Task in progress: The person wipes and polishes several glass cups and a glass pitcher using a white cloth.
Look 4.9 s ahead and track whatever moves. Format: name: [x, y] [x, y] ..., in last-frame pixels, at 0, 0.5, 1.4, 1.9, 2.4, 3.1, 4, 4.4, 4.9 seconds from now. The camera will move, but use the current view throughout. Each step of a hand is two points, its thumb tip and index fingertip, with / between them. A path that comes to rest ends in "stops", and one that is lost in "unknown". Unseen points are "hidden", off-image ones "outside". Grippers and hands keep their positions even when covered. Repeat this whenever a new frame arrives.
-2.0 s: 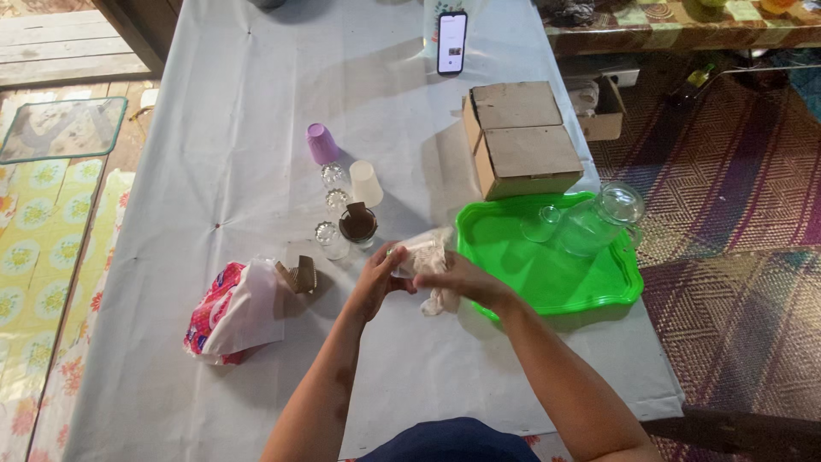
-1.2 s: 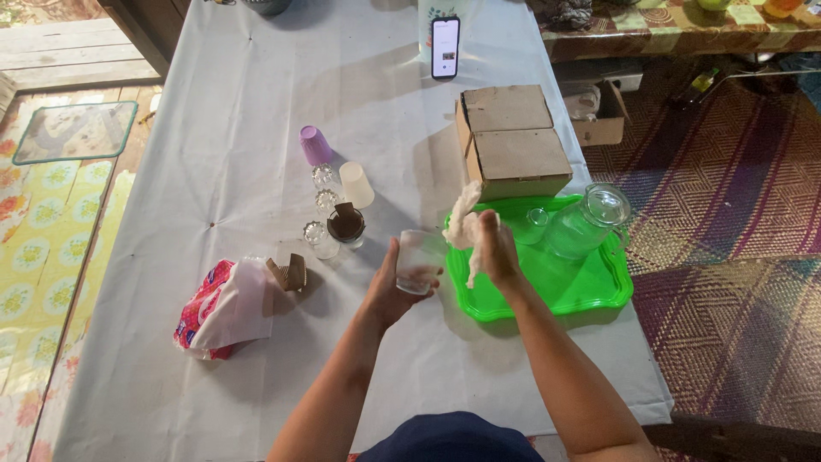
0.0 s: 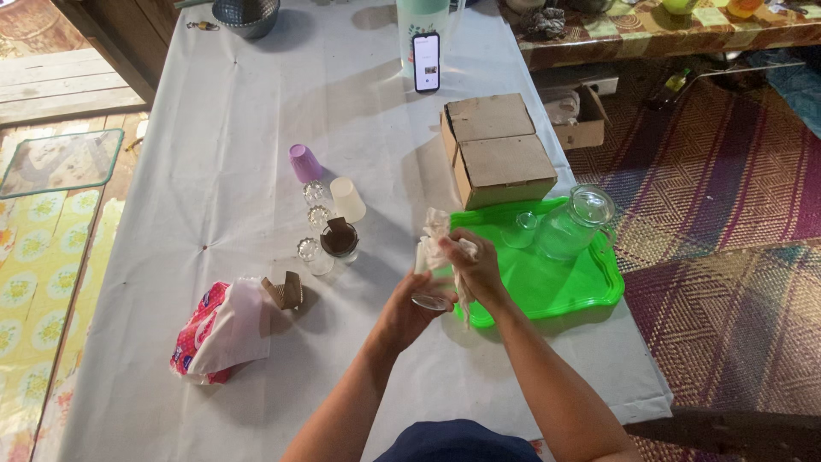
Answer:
white cloth: [435, 245] [434, 252] [435, 256] [422, 254] [424, 263] [476, 247] [462, 254] [522, 267] [553, 262]
clear drinking glass: [435, 282] [435, 266] [424, 260] [411, 249] [419, 260] [388, 240] [450, 262] [515, 275] [552, 263]
left hand: [424, 272]/[442, 256] [448, 289]/[425, 243] [409, 255]/[434, 249] [413, 265]/[401, 241] [413, 242]/[410, 256] [388, 249]/[372, 226] [455, 288]/[439, 243] [487, 291]/[492, 241] [496, 282]/[497, 258]
right hand: [440, 239]/[443, 251] [435, 245]/[433, 226] [439, 236]/[440, 234] [444, 235]/[430, 237] [425, 283]/[414, 257] [467, 243]/[467, 235] [444, 259]/[454, 246] [496, 275]/[513, 260] [541, 266]/[561, 245]

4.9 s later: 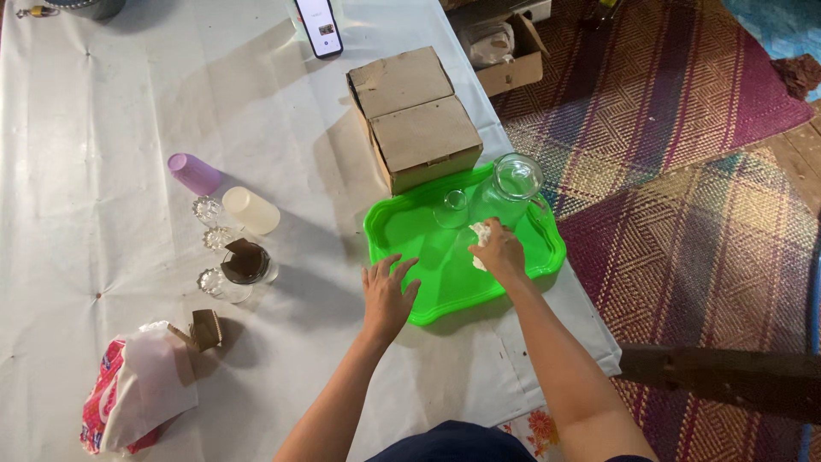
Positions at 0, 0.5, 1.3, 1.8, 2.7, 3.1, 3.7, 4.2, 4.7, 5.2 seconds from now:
white cloth: [481, 241] [470, 231] [319, 279] [281, 288] [263, 274] [255, 298] [261, 286] [262, 306] [283, 306] [304, 314]
clear drinking glass: [249, 266] [249, 266] [249, 266] [249, 266] [249, 266] [249, 266] [254, 263] [214, 310] [258, 315] [300, 310]
brown corrugated cardboard insert: [245, 259] [245, 259] [245, 259] [245, 259] [236, 264] [218, 328] [233, 358] [228, 369] stops
left hand: [417, 284]/[414, 259] [410, 281]/[407, 260] [292, 327]/[282, 311] [241, 344]/[233, 328] [228, 338]/[200, 314] [234, 343]/[201, 313] [222, 343]/[212, 323] [226, 336]/[201, 299] [246, 338]/[242, 302] [257, 301]/[294, 282]
right hand: [470, 247]/[486, 221] [467, 245]/[474, 222] [314, 284]/[313, 262] [282, 288]/[271, 263] [266, 271]/[266, 264] [238, 310]/[243, 292] [261, 281]/[266, 284] [243, 301]/[244, 294] [294, 271]/[281, 289] [305, 346]/[285, 312]

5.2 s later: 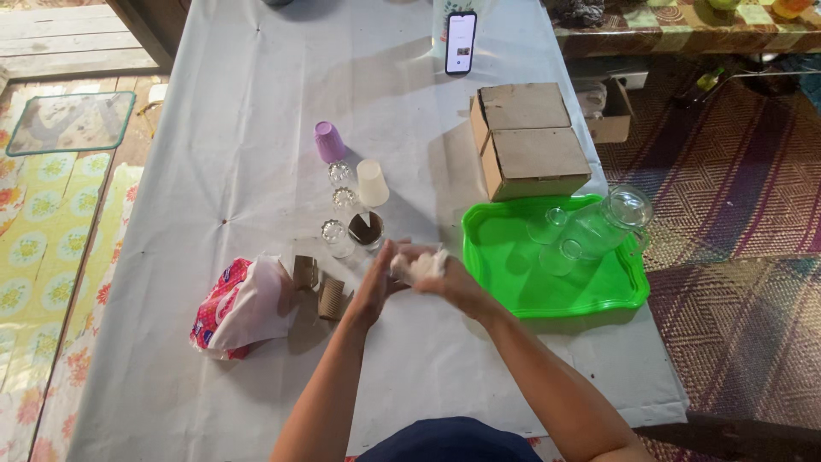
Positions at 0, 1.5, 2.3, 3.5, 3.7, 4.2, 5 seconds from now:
white cloth: [421, 266] [436, 275] [424, 269] [476, 223] [466, 231] [484, 226] [457, 246]
clear drinking glass: [413, 263] [431, 263] [433, 243] [433, 242] [450, 258] [442, 258] [437, 251]
left hand: [387, 242]/[408, 240] [415, 240]/[426, 251] [419, 245]/[436, 240] [408, 233]/[447, 231] [436, 255]/[433, 225] [414, 234]/[449, 239] [417, 238]/[448, 241]
right hand: [417, 292]/[403, 260] [420, 295]/[420, 260] [415, 289]/[412, 266] [460, 220]/[457, 198] [458, 224]/[458, 202] [475, 213]/[471, 206] [446, 239]/[449, 228]

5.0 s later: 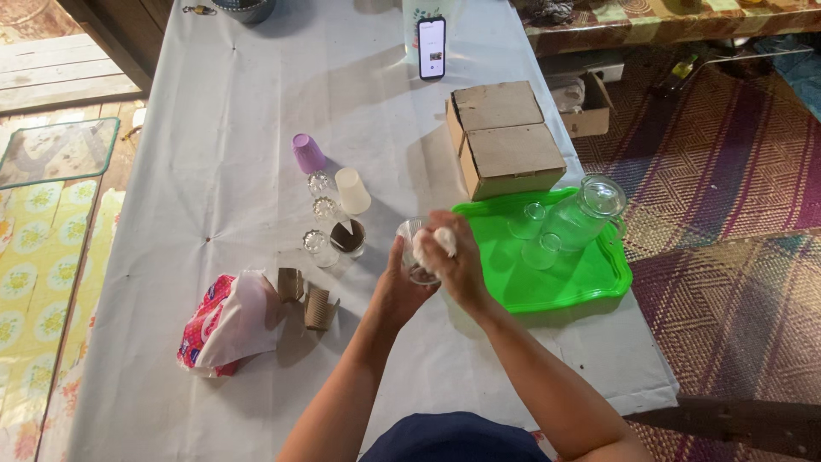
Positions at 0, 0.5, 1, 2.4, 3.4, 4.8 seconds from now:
white cloth: [434, 246] [453, 224] [424, 262] [432, 260] [464, 249] [589, 258]
clear drinking glass: [418, 253] [428, 266] [418, 256] [389, 240] [455, 247] [585, 267]
left hand: [397, 242]/[430, 242] [410, 246]/[436, 250] [402, 248]/[403, 243] [382, 230]/[384, 224] [460, 280]/[439, 226] [524, 278]/[527, 256]
right hand: [423, 240]/[425, 229] [450, 215]/[465, 204] [437, 246]/[409, 248] [416, 271]/[428, 259] [440, 267]/[452, 232] [577, 266]/[594, 245]

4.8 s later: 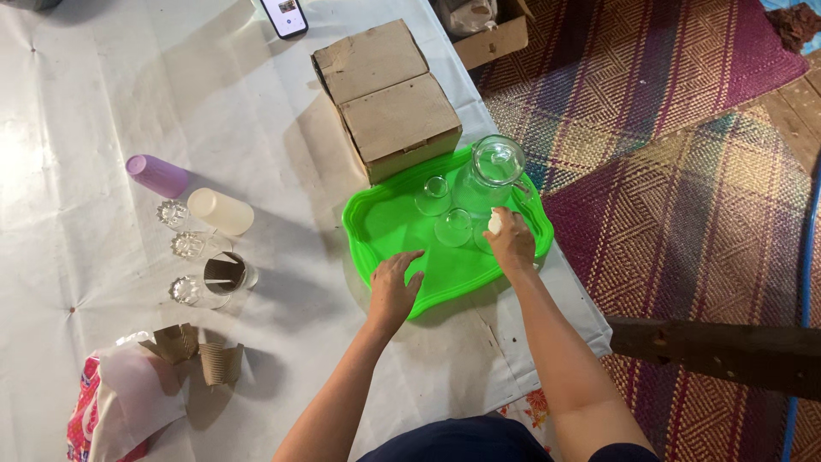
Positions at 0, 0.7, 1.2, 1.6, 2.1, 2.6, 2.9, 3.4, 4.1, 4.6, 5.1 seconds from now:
white cloth: [495, 223] [408, 230] [249, 296] [247, 291] [221, 290] [249, 288] [259, 288] [227, 347] [263, 338] [274, 315] [202, 325]
clear drinking glass: [232, 273] [232, 273] [232, 273] [232, 273] [232, 273] [249, 274] [229, 303] [215, 343] [254, 325] [252, 345] [266, 310]
brown corrugated cardboard insert: [224, 272] [224, 272] [224, 272] [232, 273] [197, 328] [188, 328] [195, 324] stops
left hand: [421, 276]/[420, 251] [336, 306]/[330, 285] [228, 357]/[217, 339] [201, 363]/[192, 347] [171, 359]/[161, 347] [172, 356]/[165, 340] [197, 354]/[158, 326] [191, 339]/[208, 321] [219, 319]/[250, 308] [224, 319]/[275, 316] [226, 307]/[268, 280]
right hand: [485, 234]/[496, 210] [398, 236]/[404, 213] [254, 308]/[234, 276] [247, 300]/[246, 286] [207, 307]/[214, 278] [251, 292]/[249, 289] [243, 300]/[246, 296] [218, 371]/[199, 340] [250, 364]/[243, 326] [275, 364]/[267, 330] [204, 353]/[208, 332]

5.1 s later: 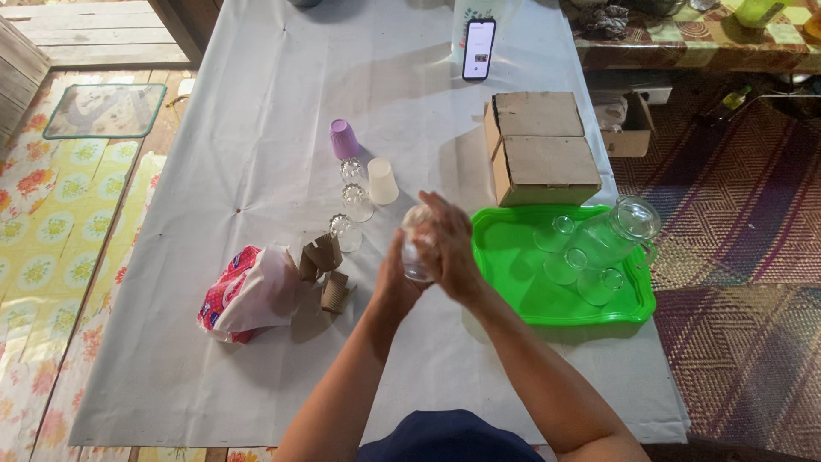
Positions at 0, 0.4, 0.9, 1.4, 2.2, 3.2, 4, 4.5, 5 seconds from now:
white cloth: [418, 225] [406, 226] [439, 229] [462, 223] [465, 217] [475, 205] [439, 270] [423, 263] [418, 254]
clear drinking glass: [418, 253] [413, 250] [428, 241] [440, 243] [431, 245] [428, 248] [427, 245] [417, 246] [421, 241]
left hand: [396, 235]/[426, 232] [392, 235]/[414, 231] [446, 264]/[406, 222] [449, 248]/[429, 221] [412, 229]/[446, 237] [413, 251]/[419, 223] [405, 256]/[406, 218] [399, 231]/[404, 217] [401, 220]/[407, 239]
right hand: [413, 245]/[416, 233] [408, 253]/[401, 230] [426, 216]/[431, 224] [460, 199]/[456, 219] [461, 207]/[455, 213] [482, 189]/[488, 181] [430, 240]/[421, 231] [408, 269]/[408, 240] [408, 267]/[404, 239]

